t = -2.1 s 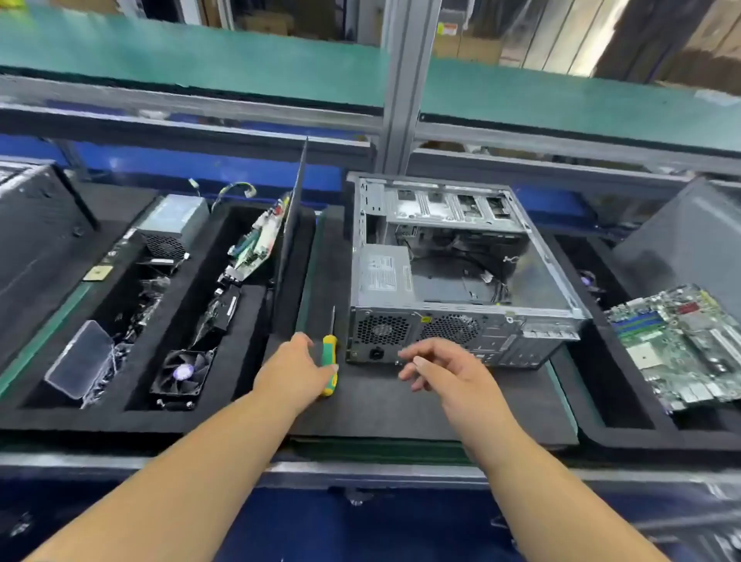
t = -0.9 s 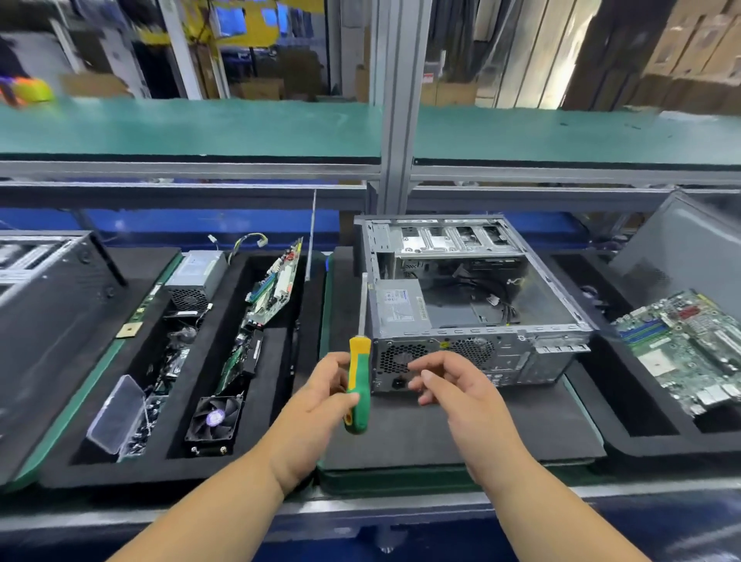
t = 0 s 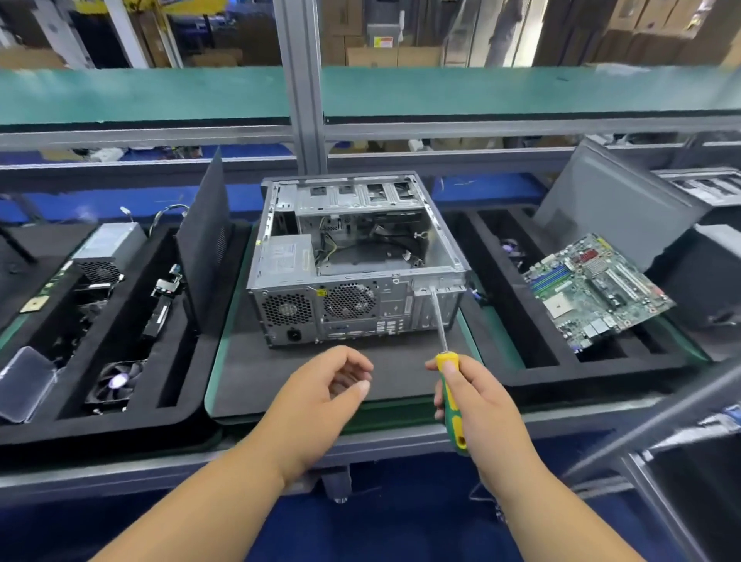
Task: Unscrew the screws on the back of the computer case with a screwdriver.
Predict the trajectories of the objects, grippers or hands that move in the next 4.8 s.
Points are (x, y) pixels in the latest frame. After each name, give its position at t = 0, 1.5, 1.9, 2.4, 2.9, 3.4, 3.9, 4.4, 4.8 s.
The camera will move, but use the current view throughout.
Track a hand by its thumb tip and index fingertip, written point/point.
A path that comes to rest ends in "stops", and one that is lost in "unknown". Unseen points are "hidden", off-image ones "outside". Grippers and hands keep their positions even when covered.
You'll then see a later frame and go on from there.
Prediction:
green and yellow screwdriver handle: (453, 400) (384, 358) (394, 379) (405, 381) (357, 324) (356, 335) (359, 344) (364, 357) (367, 365)
metal screwdriver shaft: (439, 320) (424, 275) (437, 297) (480, 295) (439, 311) (430, 306) (412, 312) (401, 316) (405, 327)
left hand: (364, 384)/(375, 374) (403, 337)/(414, 345) (417, 345)/(432, 360) (423, 365)/(435, 370) (371, 335)/(378, 310) (370, 346)/(377, 322) (371, 359)/(381, 331) (369, 362)/(391, 350) (375, 372)/(392, 363)
right hand: (443, 361)/(424, 370) (413, 292)/(404, 293) (424, 314)/(422, 324) (475, 294)/(457, 297) (449, 304)/(450, 306) (451, 286)/(438, 291) (409, 305)/(402, 309) (398, 304)/(390, 310) (400, 317)/(395, 327)

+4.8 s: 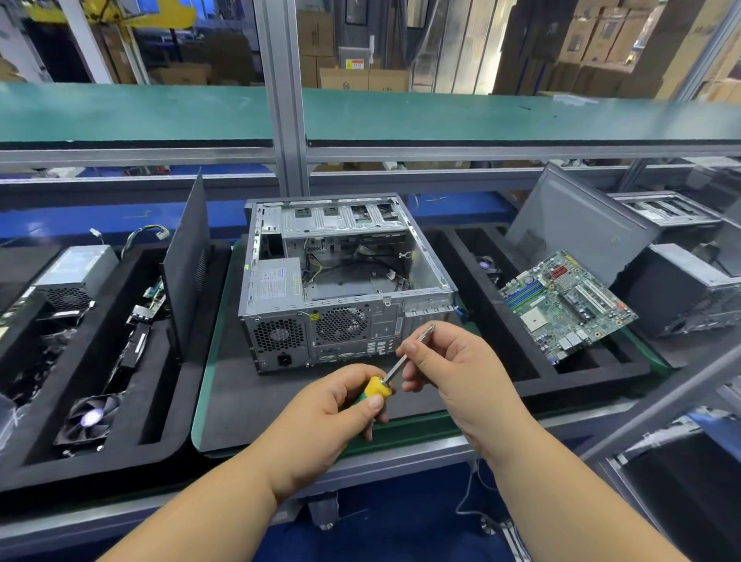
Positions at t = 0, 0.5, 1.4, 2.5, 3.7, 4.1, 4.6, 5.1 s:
green and yellow screwdriver handle: (373, 393) (371, 410) (399, 369) (394, 359) (392, 361) (392, 365) (396, 377) (389, 357)
metal screwdriver shaft: (409, 353) (373, 336) (375, 322) stops
left hand: (381, 399)/(396, 389) (381, 385)/(381, 382) (346, 324)/(350, 316) (362, 309)/(367, 293) (364, 301)/(371, 289) stops
right hand: (403, 344)/(399, 354) (387, 383)/(386, 359) (395, 382)/(396, 365) (392, 375)/(393, 358) (385, 376)/(391, 360) (381, 379)/(390, 359) (388, 360)/(377, 363) (378, 358)/(388, 361)

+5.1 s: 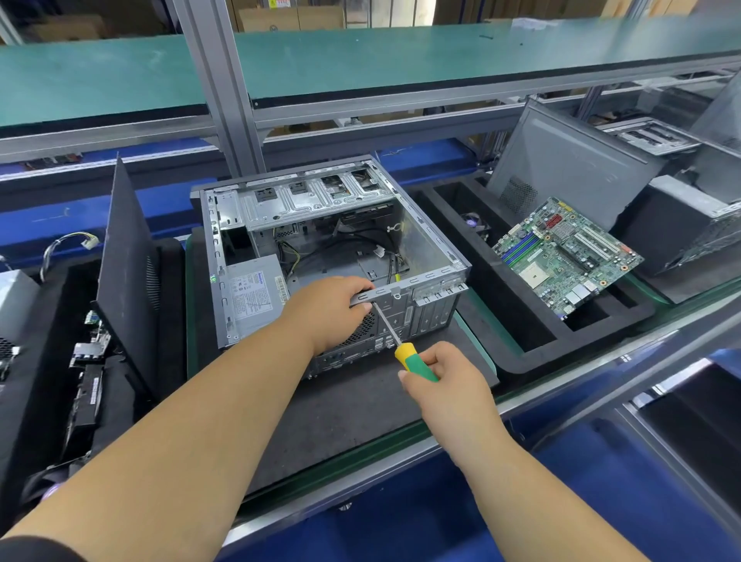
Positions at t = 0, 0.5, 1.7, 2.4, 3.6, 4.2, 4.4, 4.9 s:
green and yellow screwdriver handle: (417, 365) (421, 365) (422, 382) (414, 372) (419, 367) (416, 371) stops
right hand: (404, 367)/(417, 370) (423, 363)/(417, 375) (418, 362)/(409, 362) (413, 370)/(410, 373) (418, 372)/(417, 381) (410, 372)/(409, 374) (405, 378)/(415, 364) (417, 376)/(411, 376)

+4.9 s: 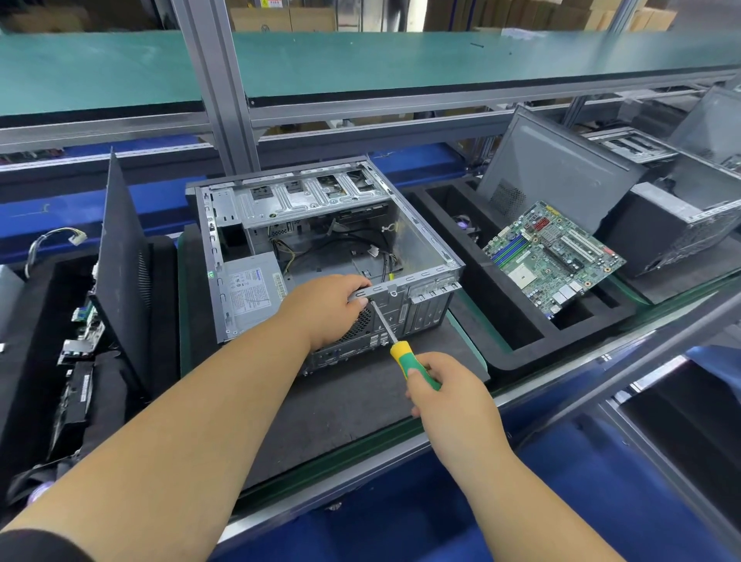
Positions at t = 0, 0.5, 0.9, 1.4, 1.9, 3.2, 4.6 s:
green and yellow screwdriver handle: (413, 367) (415, 365) (421, 364) (420, 364) (418, 367) (424, 366) (426, 379)
left hand: (363, 292)/(369, 276) (362, 293)/(369, 277) (362, 292)/(369, 276) (363, 291)/(369, 275) (362, 291)/(370, 276) (362, 311)/(389, 307) (370, 311)/(387, 307)
right hand: (414, 370)/(408, 370) (406, 369)/(417, 371) (412, 367)/(417, 358) (415, 367)/(414, 349) (412, 370)/(410, 355) (406, 379)/(413, 350) (420, 388)/(420, 362)

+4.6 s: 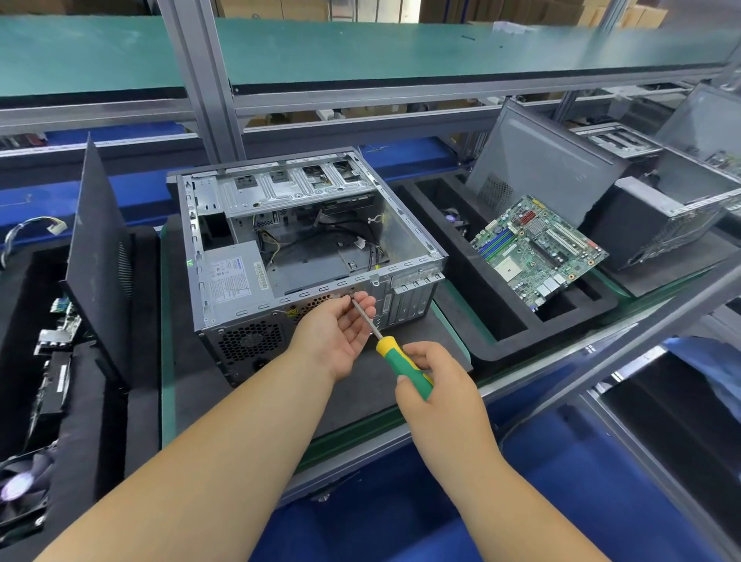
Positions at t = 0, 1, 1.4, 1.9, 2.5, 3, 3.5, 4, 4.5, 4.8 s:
green and yellow screwdriver handle: (404, 366) (371, 380) (363, 395) (354, 385) (347, 382) (344, 382) (338, 396) (342, 399) (330, 388) (335, 394)
metal screwdriver shaft: (367, 319) (329, 312) (317, 335) (312, 332) (305, 330) stops
left hand: (351, 300)/(368, 296) (214, 400)/(218, 391) (218, 407)/(217, 392) (256, 318)/(259, 284) (288, 312)/(291, 283) (286, 308)/(291, 285) stops
right hand: (399, 376)/(398, 349) (372, 386)/(359, 357) (367, 397)/(350, 373) (356, 383)/(342, 362) (353, 381)/(337, 360) (349, 380)/(336, 359) (339, 391)/(324, 371) (340, 392)/(324, 374) (331, 390)/(323, 372) (324, 382)/(301, 386)

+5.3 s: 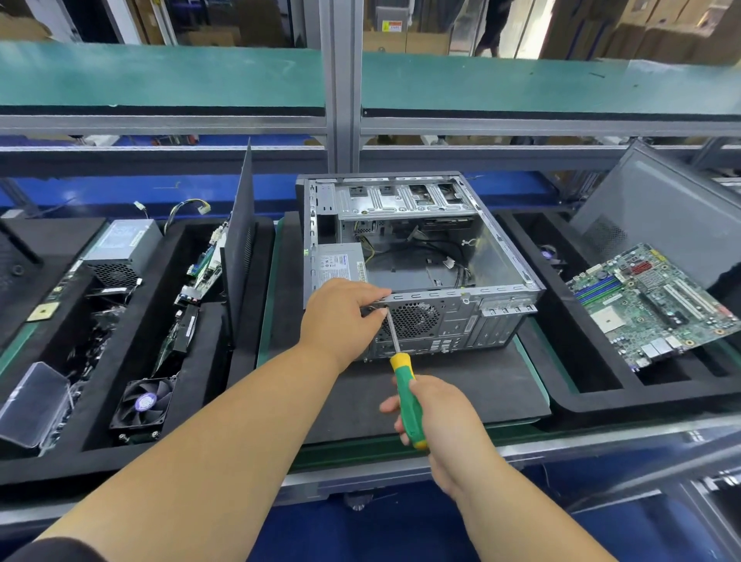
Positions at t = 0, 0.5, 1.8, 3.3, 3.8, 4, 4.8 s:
right hand: (412, 385)/(392, 383) (392, 376)/(390, 374) (402, 378)/(371, 388) (397, 370)/(385, 387) (411, 375)/(392, 389) (394, 378)/(404, 387) (393, 380)/(406, 394)

